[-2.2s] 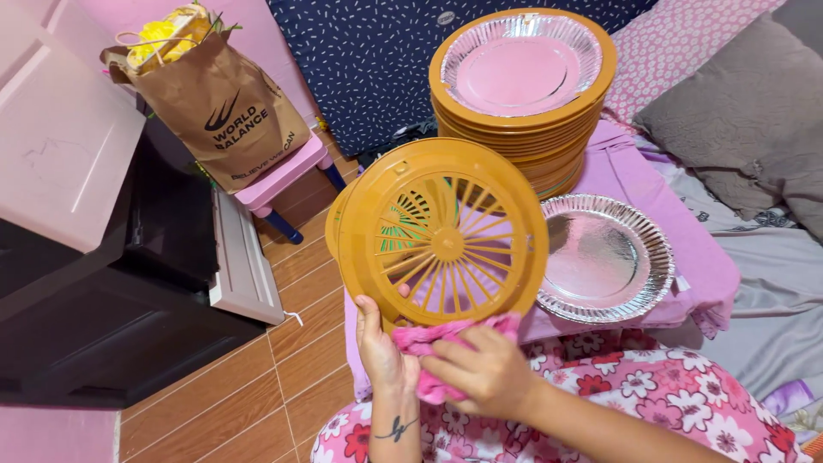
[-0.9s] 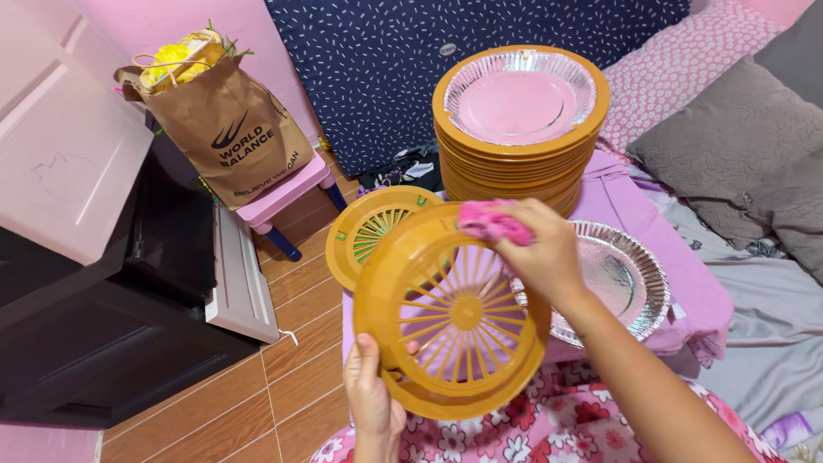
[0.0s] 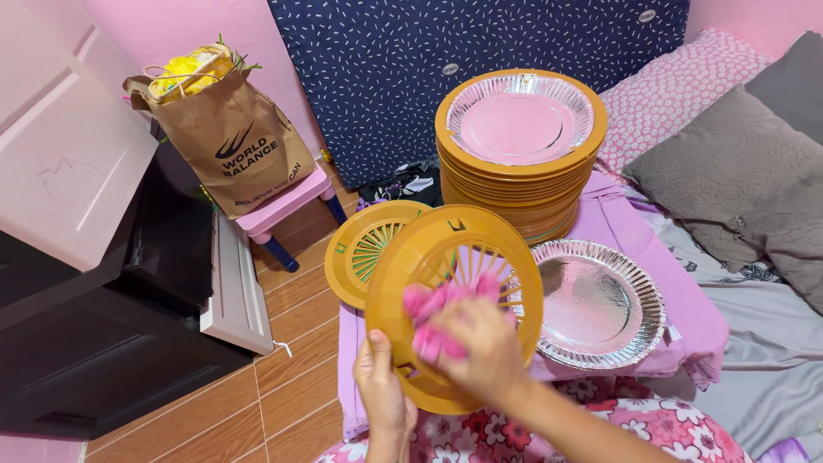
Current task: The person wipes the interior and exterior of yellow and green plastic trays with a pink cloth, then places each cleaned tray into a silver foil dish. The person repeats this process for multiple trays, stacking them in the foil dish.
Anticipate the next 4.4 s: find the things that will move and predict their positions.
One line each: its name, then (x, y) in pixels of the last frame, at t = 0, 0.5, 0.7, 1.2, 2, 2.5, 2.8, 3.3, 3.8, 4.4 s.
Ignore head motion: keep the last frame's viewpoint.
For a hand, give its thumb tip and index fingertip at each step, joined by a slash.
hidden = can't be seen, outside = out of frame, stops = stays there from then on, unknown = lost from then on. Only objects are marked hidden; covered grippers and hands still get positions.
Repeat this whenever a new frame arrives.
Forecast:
pink cloth: (441, 316) (437, 331) (484, 318) (473, 308) (489, 293) (557, 301) (441, 321) (456, 318) (501, 295) (492, 300)
yellow plastic tray: (455, 306) (454, 295) (450, 298) (460, 308) (448, 314) (466, 301) (435, 282) (420, 268) (404, 285) (409, 258)
left hand: (374, 335)/(396, 322) (375, 328)/(395, 311) (372, 333)/(390, 314) (386, 342)/(406, 328) (374, 351)/(391, 330) (376, 320)/(369, 304) (416, 339)/(435, 324) (382, 339)/(413, 309) (352, 345)/(394, 322) (423, 366)/(411, 321)
right hand: (440, 345)/(436, 323) (435, 361)/(436, 338) (481, 323)/(484, 300) (457, 328)/(460, 308) (490, 314)/(502, 295) (540, 309)/(523, 275) (448, 369)/(441, 336) (447, 344)/(456, 324) (487, 337)/(469, 313) (489, 338)/(481, 309)

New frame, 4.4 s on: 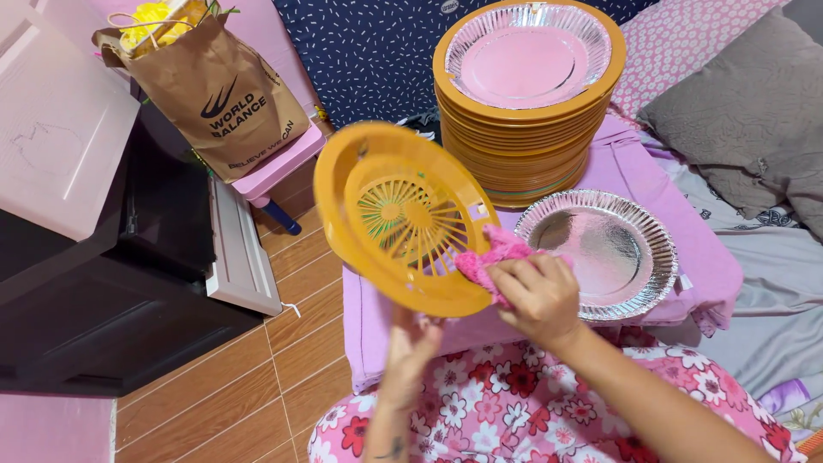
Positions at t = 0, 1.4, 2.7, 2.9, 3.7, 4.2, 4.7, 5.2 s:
pink cloth: (499, 260) (455, 306) (525, 264) (523, 266) (537, 250) (681, 202) (547, 226) (582, 219)
yellow plastic tray: (409, 220) (392, 242) (399, 222) stops
left hand: (428, 329)/(415, 284) (398, 308)/(419, 290) (530, 276)/(515, 267) (532, 283)/(512, 261) (528, 282)/(520, 256) (531, 286)/(515, 253) (531, 283)/(501, 247) (528, 281)/(501, 247)
right hand: (496, 299)/(488, 269) (459, 337)/(439, 307) (524, 277)/(520, 259) (524, 271)/(521, 254) (521, 266)/(520, 245) (672, 227)/(673, 219) (550, 255)/(545, 234) (575, 233)/(578, 210)

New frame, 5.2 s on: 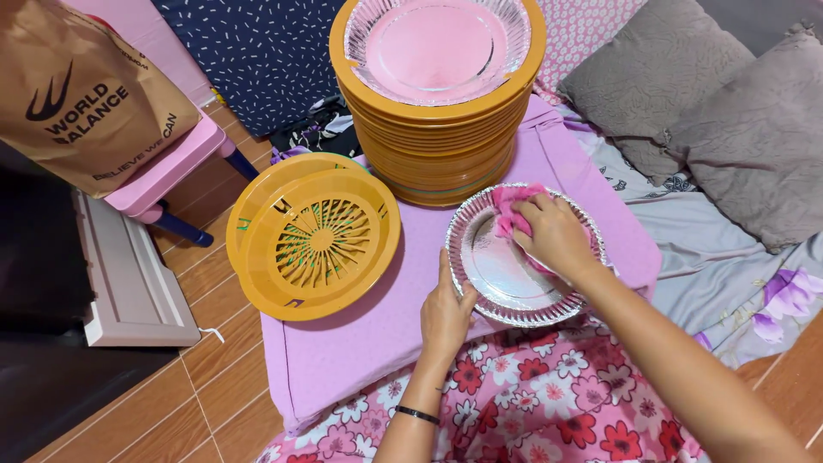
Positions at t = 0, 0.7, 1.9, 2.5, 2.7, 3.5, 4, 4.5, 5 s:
pink cloth: (518, 212) (517, 198) (588, 225) (398, 289) stops
yellow plastic tray: (320, 240) (320, 240) (320, 240) (320, 240) (320, 240) (371, 282) (372, 267) (406, 305) (429, 325)
silver foil plate: (526, 253) (526, 251) (435, 261) (367, 238) (447, 229) (424, 233) (428, 251) (465, 263) (440, 317)
left hand: (469, 283)/(440, 248) (470, 282)/(442, 247) (364, 314)/(348, 297) (324, 301)/(308, 289) (357, 290)/(340, 282) (350, 340)/(340, 325) (367, 343)/(346, 323) (378, 353)/(348, 305) (356, 304)/(329, 293)
right hand: (513, 228)/(515, 203) (505, 227)/(502, 201) (577, 218)/(579, 200) (474, 234)/(455, 240) (489, 258)/(487, 247) (474, 273)/(475, 265) (463, 293)/(468, 301) (508, 268)/(515, 271) (498, 295)/(503, 284)

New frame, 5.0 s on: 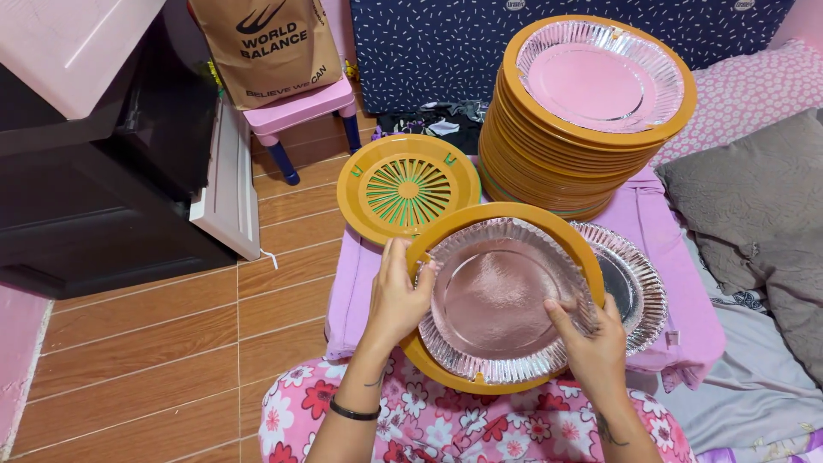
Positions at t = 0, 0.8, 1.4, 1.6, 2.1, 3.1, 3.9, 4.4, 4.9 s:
yellow plastic tray: (499, 297) (504, 334) (503, 352) (509, 374) (530, 371) (521, 376) (520, 372) (509, 371) (511, 359)
silver foil plate: (502, 301) (501, 340) (498, 354) (502, 378) (522, 373) (513, 379) (514, 374) (505, 373) (506, 362)
left hand: (434, 264)/(413, 247) (442, 297)/(430, 262) (493, 271)/(481, 278) (494, 274)/(485, 289) (498, 275)/(489, 294) (502, 290)/(492, 289) (482, 295)/(482, 277) (482, 300)/(490, 273) (498, 290)/(504, 266)
right hand: (551, 307)/(557, 301) (550, 293)/(549, 284) (504, 315)/(502, 300) (501, 312)/(504, 301) (501, 311)/(514, 299) (512, 306)/(539, 309) (518, 287)/(549, 294) (503, 297)/(524, 273) (514, 293)/(534, 273)

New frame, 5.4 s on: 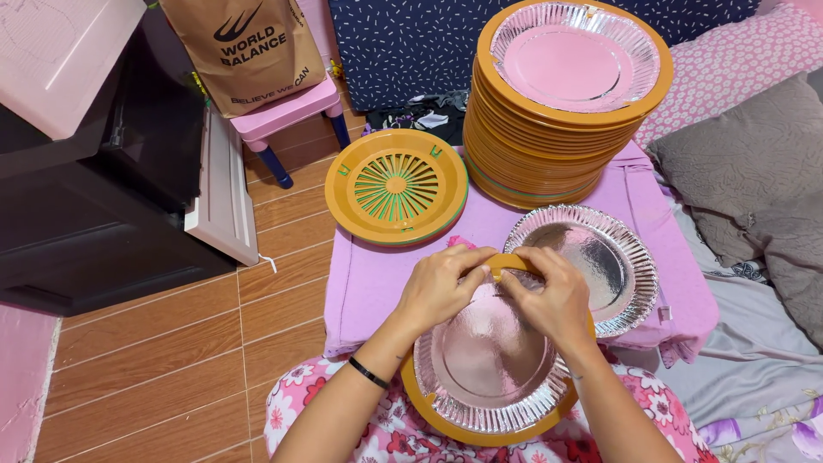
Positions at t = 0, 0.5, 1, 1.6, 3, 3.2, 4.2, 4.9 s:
pink cloth: (460, 243) (460, 243) (460, 243) (460, 243) (493, 246) (469, 249) (505, 247) (487, 262)
yellow plastic tray: (495, 350) (484, 258) (488, 228) (572, 55) stops
yellow plastic tray: (395, 184) (395, 184) (395, 184) (395, 184) (404, 175) (442, 185) (432, 209) (427, 207)
silver foil plate: (492, 352) (482, 261) (486, 231) (571, 51) stops
left hand: (482, 269)/(491, 251) (408, 223)/(396, 198) (424, 286)/(409, 251) (368, 240)/(342, 229) (400, 267)/(385, 236) (411, 269)/(432, 254) (373, 261)/(404, 248) (380, 276)/(415, 254)
right hand: (500, 274)/(513, 251) (562, 269)/(562, 252) (552, 277)/(552, 254) (612, 141)/(607, 145) (484, 277)/(511, 231) (456, 277)/(471, 245) (518, 281)/(500, 252) (489, 289)/(474, 255)

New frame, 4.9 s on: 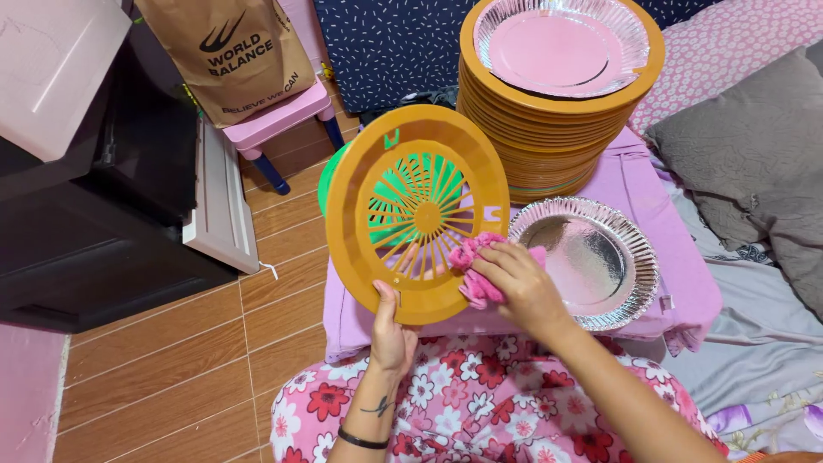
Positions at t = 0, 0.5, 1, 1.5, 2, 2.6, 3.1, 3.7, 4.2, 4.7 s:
pink cloth: (485, 268) (495, 265) (479, 283) (478, 283) (433, 318) (452, 307) (447, 325) (480, 303) (466, 314) (577, 245)
yellow plastic tray: (419, 215) (422, 227) (433, 223) (419, 223) (440, 218) (425, 222) (444, 225) (424, 237) (429, 239) (473, 229)
left hand: (378, 285)/(414, 259) (376, 277)/(411, 258) (381, 279)/(414, 264) (357, 265)/(397, 248) (391, 276)/(424, 263) (364, 269)/(394, 248) (389, 273)/(425, 263) (359, 279)/(393, 253) (352, 272)/(392, 249) (369, 251)/(379, 231)
right hand: (490, 292)/(473, 259) (509, 288)/(495, 261) (492, 300)/(472, 277) (495, 302)/(474, 278) (453, 339)/(434, 311) (467, 329)/(448, 301) (465, 344)/(451, 318) (492, 315)/(480, 293) (487, 346)/(465, 310) (578, 223)/(585, 207)

